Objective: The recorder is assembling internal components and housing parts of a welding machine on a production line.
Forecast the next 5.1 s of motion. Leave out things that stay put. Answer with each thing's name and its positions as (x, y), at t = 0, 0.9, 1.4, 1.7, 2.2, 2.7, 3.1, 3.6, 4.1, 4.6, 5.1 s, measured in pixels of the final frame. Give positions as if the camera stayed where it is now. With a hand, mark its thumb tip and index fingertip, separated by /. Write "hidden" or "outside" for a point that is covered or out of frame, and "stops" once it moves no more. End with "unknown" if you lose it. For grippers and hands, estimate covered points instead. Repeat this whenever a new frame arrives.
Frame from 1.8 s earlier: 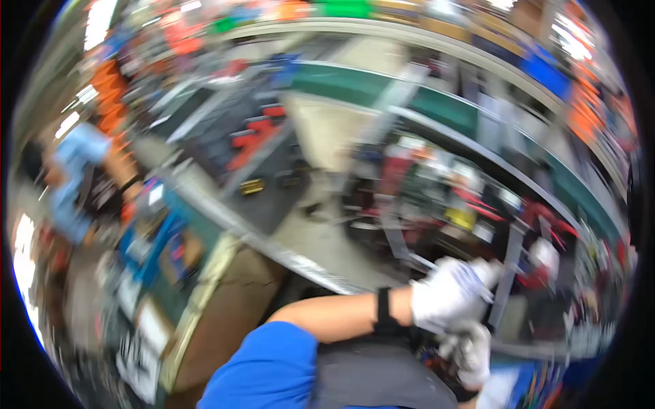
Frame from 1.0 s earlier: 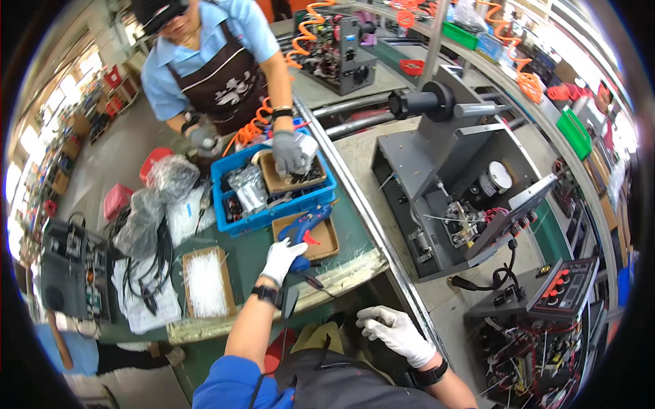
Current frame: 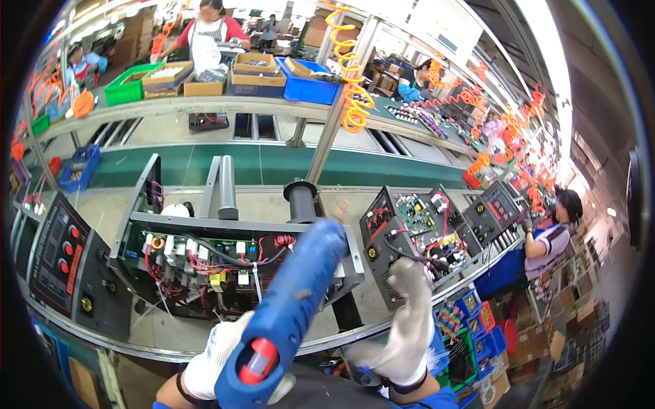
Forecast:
blue hot glue gun: (287, 307) (273, 277) (286, 311) (297, 311) (302, 307) (297, 305) (296, 306) (291, 298) (285, 286) (274, 275) (266, 258)
open gray welding machine chassis: (230, 261) (240, 269) (240, 260) (235, 257) (233, 254) stops
left hand: (291, 374)/(289, 323) (264, 370)/(279, 319) (287, 378)/(292, 320) (303, 363)/(300, 318) (304, 356)/(301, 326) (299, 348)/(297, 317) (296, 348)/(295, 324) (299, 344)/(293, 306) (294, 329)/(290, 289) (290, 305)/(295, 289) (284, 289)/(287, 291)
right hand: (329, 357)/(400, 261) (334, 290)/(353, 254) (331, 286)/(344, 260) (334, 287)/(349, 243) (333, 289)/(347, 240) (332, 287)/(346, 239) (334, 287)/(346, 239) (336, 285)/(345, 247) (338, 285)/(342, 259) (340, 282)/(343, 262) (343, 283)/(346, 266)

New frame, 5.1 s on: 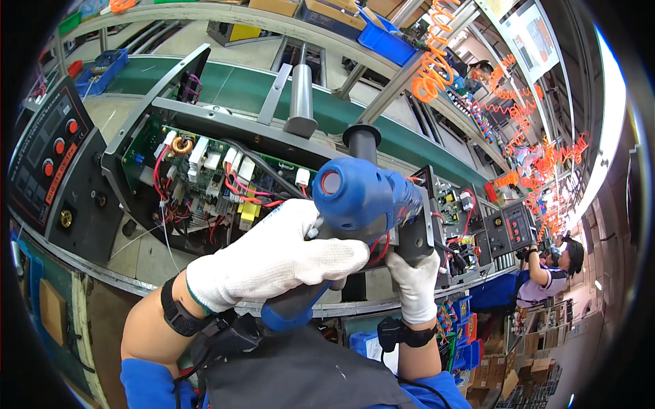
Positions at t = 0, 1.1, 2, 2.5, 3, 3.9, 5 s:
blue hot glue gun: (363, 199) (229, 260) (50, 323) (49, 304) hidden hidden hidden
open gray welding machine chassis: (261, 184) (273, 186) (276, 201) (277, 208) (260, 201) (244, 191) (249, 185)
left hand: (370, 247)/(363, 250) (196, 346)/(229, 262) unknown
right hand: (388, 252)/(396, 235) (380, 257)/(397, 217) unknown

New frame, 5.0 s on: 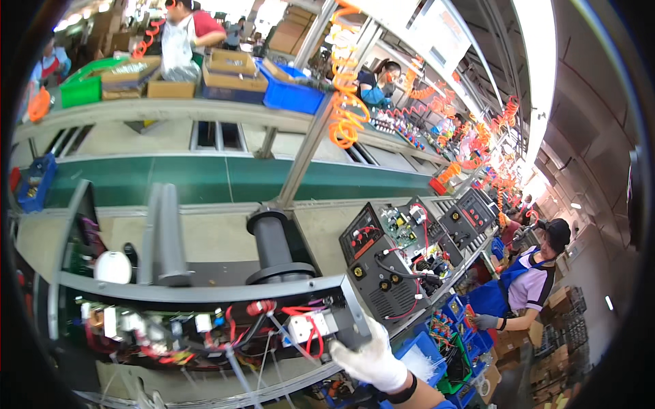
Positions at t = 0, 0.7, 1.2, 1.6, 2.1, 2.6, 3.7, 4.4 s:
open gray welding machine chassis: (205, 312) (227, 331) (216, 309) (221, 304) (216, 308) (220, 308) (250, 328) (258, 325)
left hand: (154, 393)/(133, 372) (194, 408)/(187, 396) outside outside outside outside (235, 405)/(227, 396) (236, 403)/(229, 395)
right hand: (332, 344)/(333, 323) (340, 347)/(344, 310) (354, 332)/(357, 317) (356, 324)/(357, 310) (352, 325)/(352, 305) (353, 325)/(355, 302) (357, 342)/(356, 288) (365, 334)/(359, 290)

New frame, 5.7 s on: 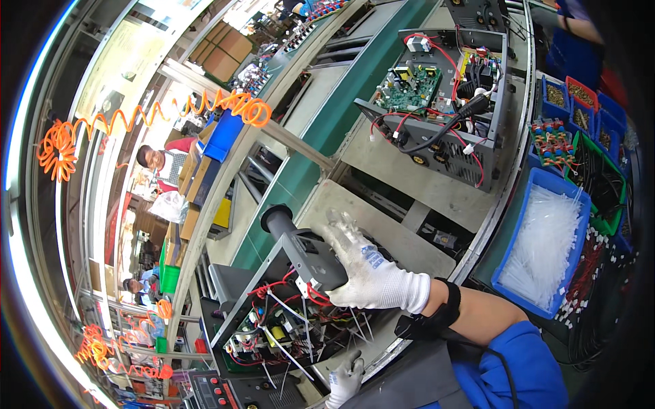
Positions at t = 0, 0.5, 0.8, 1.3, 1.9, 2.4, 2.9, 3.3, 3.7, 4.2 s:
open gray welding machine chassis: (276, 307) (299, 302) (299, 302) (294, 304) (276, 280) (257, 323) (275, 302) (311, 258) (312, 247) (335, 238)
left hand: (360, 361)/(357, 353) (357, 361)/(355, 351) (359, 376)/(363, 367) (210, 326)/(216, 316) (225, 359)/(243, 358) (241, 361)/(262, 361) (287, 362)/(291, 359) (302, 345)/(301, 339) (290, 300)/(282, 297) (307, 316)/(306, 316)
right hand: (326, 289)/(318, 222) (425, 335)/(421, 317) (384, 380)/(379, 358) (406, 242)/(399, 226) (292, 194)/(301, 193) (321, 356)/(303, 327) (291, 265)/(290, 223) (339, 244)/(336, 187) (376, 318)/(379, 272) (428, 289)/(428, 276)

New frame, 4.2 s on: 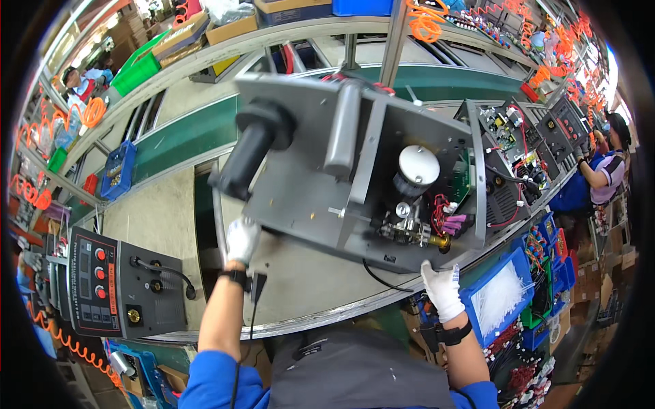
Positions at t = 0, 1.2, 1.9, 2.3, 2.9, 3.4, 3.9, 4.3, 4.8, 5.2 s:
open gray welding machine chassis: (358, 169) (310, 184) (318, 191) (318, 186) (312, 182) stops
black gas hose: (381, 279) (381, 279) (381, 279) (381, 279) (326, 210) (255, 196) (255, 216) (256, 217) (252, 215) hidden
bunch of white cable ties: hidden hidden hidden (187, 246) (248, 291) (214, 276) (191, 265) (206, 258) (223, 250) (236, 245)
left hand: (256, 222)/(252, 222) (221, 240)/(219, 242) (233, 228)/(224, 231) (240, 221)/(239, 203) (324, 284)/(306, 249) (217, 238)/(216, 225) (233, 234)/(226, 205) (230, 230)/(230, 207) (231, 232)/(232, 210) (254, 209)/(248, 194)
right hand: (420, 272)/(428, 261) (404, 127)/(395, 110) (389, 133)/(387, 117) (435, 217)/(429, 175) (365, 262)/(343, 234) (251, 220)/(248, 214) (252, 214)/(255, 210) (253, 219)/(259, 214) (250, 219)/(259, 216) (270, 191)/(270, 184)

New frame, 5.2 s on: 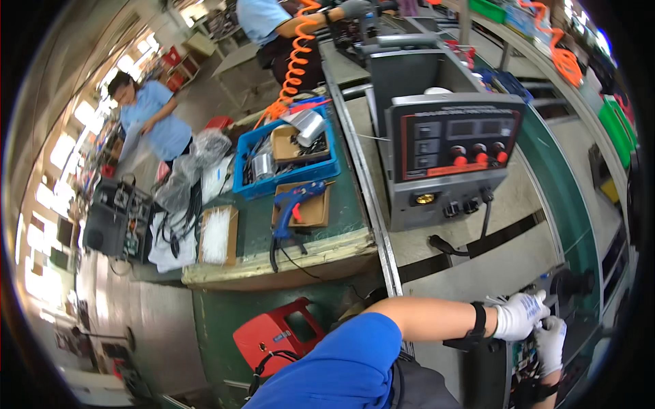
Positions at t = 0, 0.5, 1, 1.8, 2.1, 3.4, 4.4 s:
bunch of white cable ties: (494, 301) hidden hidden hidden hidden (488, 323) (483, 320)
left hand: (527, 325)/(539, 315) (329, 233)/(330, 224) (211, 274)/(210, 273) (253, 163)/(255, 161) (248, 152)/(255, 141) (509, 361)/(515, 357) (505, 358)/(518, 344)
right hand: (534, 328)/(540, 329) (547, 324)/(549, 329) (541, 317)/(548, 309) (504, 366)/(513, 355) (410, 353)/(452, 318) (569, 288)/(585, 275) (566, 292)/(575, 283)

